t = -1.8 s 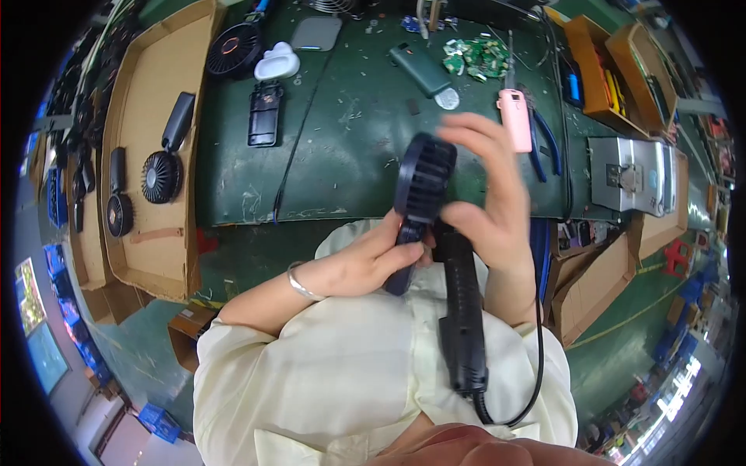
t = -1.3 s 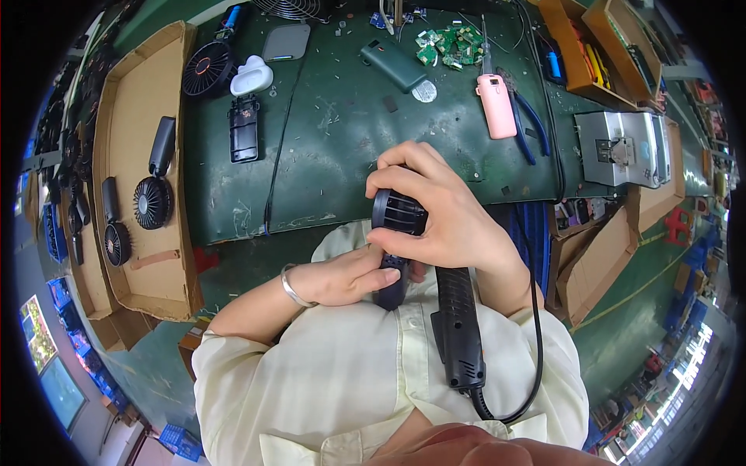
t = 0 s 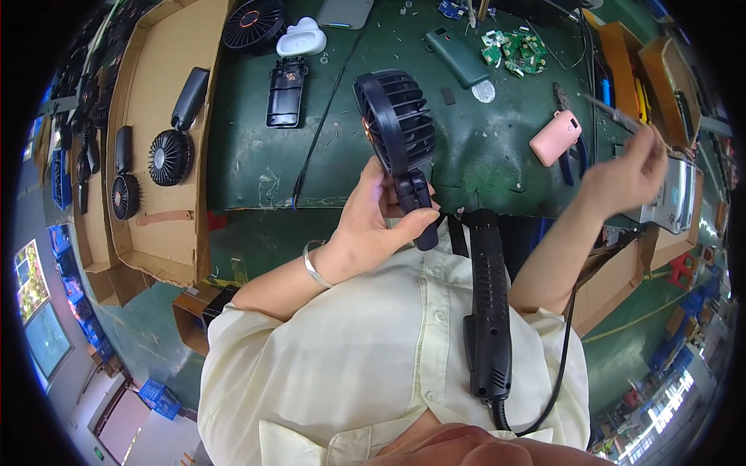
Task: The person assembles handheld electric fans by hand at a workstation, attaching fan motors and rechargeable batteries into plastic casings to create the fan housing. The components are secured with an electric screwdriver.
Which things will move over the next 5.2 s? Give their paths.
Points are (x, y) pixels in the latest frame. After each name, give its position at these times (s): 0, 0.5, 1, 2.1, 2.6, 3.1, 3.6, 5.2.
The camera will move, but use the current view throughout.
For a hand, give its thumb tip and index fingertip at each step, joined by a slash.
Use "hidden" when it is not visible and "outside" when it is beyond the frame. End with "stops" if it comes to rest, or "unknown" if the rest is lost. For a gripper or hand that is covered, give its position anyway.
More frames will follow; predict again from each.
dark handheld fan: (404, 157) (416, 164) (421, 163) (417, 158) (414, 163) (430, 178) (442, 184) outside
dark handheld fan: (178, 134) (178, 134) (178, 134) (178, 134) (178, 134) (178, 134) (178, 134) (143, 137)
black electric screwdriver: (488, 308) (488, 308) (488, 308) (488, 308) (582, 224) (542, 324) (533, 334) (580, 242)
clear-handled screwdriver: (621, 119) (557, 187) (525, 190) (503, 90) stops
left hand: (431, 219)/(412, 159) (437, 223)/(426, 169) (442, 220)/(427, 162) (417, 201)/(429, 164) (413, 203)/(445, 183) (417, 217)/(446, 201) (423, 219)/(454, 205) (188, 127)/(181, 137)
right hand: (646, 129)/(648, 127) (515, 186)/(529, 164) (465, 195)/(475, 182) (492, 208)/(469, 193) (633, 280)/(569, 173) (552, 367)/(563, 328) (521, 362)/(542, 346) (602, 308)/(567, 193)

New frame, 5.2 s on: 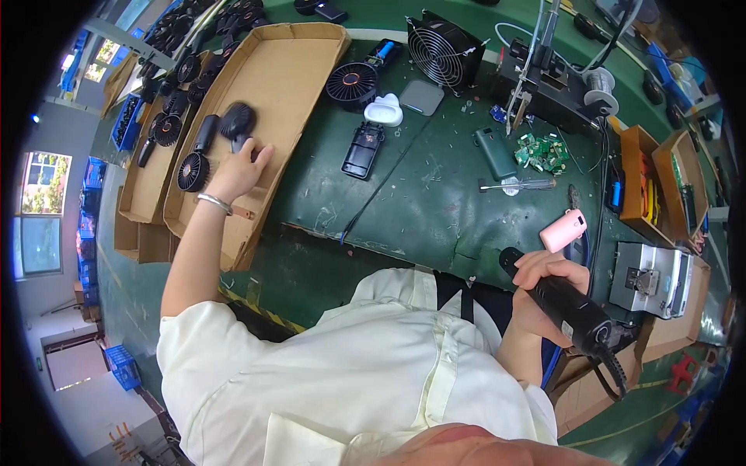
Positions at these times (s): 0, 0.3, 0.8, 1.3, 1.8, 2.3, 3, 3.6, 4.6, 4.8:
dark handheld fan: (239, 132) (260, 106) (449, 198) (454, 216) (453, 226) (460, 229) (423, 237) (477, 241) (462, 238) (468, 245)
black electric screwdriver: (559, 302) (551, 306) (555, 293) (557, 278) (558, 283) (559, 285) (561, 282) (562, 286) (554, 328) (548, 333)
left hand: (273, 143)/(262, 148) (250, 138)/(259, 134) (443, 229)/(454, 212) (461, 254)/(467, 227) (457, 286)/(474, 236) (447, 266)/(485, 239) (382, 262)/(431, 254) (464, 288)/(465, 242) (462, 263)/(480, 250) (467, 303)/(485, 252)
right hand: (575, 360)/(554, 265) (560, 349)/(549, 275) (555, 300)/(548, 258) (573, 305)/(549, 230) (572, 299)/(554, 241) (570, 303)/(554, 243) (589, 321)/(561, 241) (582, 339)/(558, 238) (600, 395)/(606, 327) (599, 385)/(599, 332)

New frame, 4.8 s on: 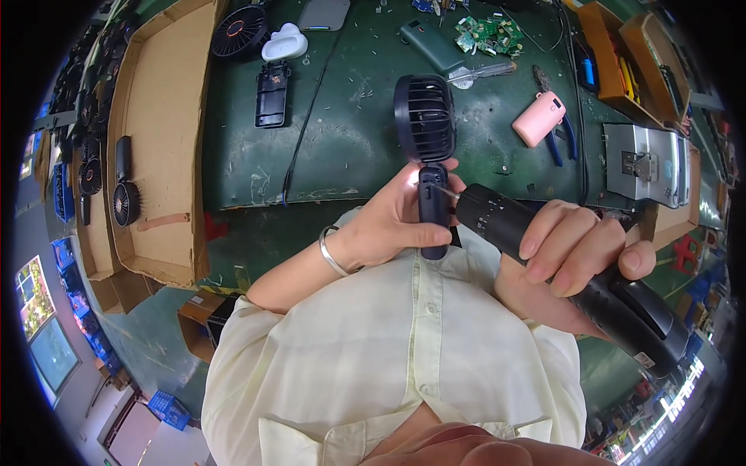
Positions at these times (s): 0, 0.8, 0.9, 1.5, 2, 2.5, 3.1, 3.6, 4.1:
dark handheld fan: (429, 161) (431, 166) (429, 164) (415, 161) (407, 168) (408, 150) (397, 131) (378, 148) (394, 151)
black electric screwdriver: (568, 270) (557, 278) (557, 276) (568, 275) (571, 272) (649, 151) (578, 119) stops
left hand: (449, 232)/(453, 163) (452, 222)/(456, 189) (451, 213)/(454, 186) (451, 208)/(460, 184) (445, 213)/(450, 184) (409, 174)/(445, 153) (374, 141)/(416, 131) (390, 160)/(396, 149) (409, 162)/(413, 148)
right hand: (638, 326)/(638, 266) (616, 351)/(600, 278) (618, 350)/(600, 280) (620, 351)/(618, 266) (611, 328)/(597, 262) (675, 184)/(666, 145) (413, 176)/(441, 140) (396, 192)/(424, 173) (409, 196)/(431, 165)

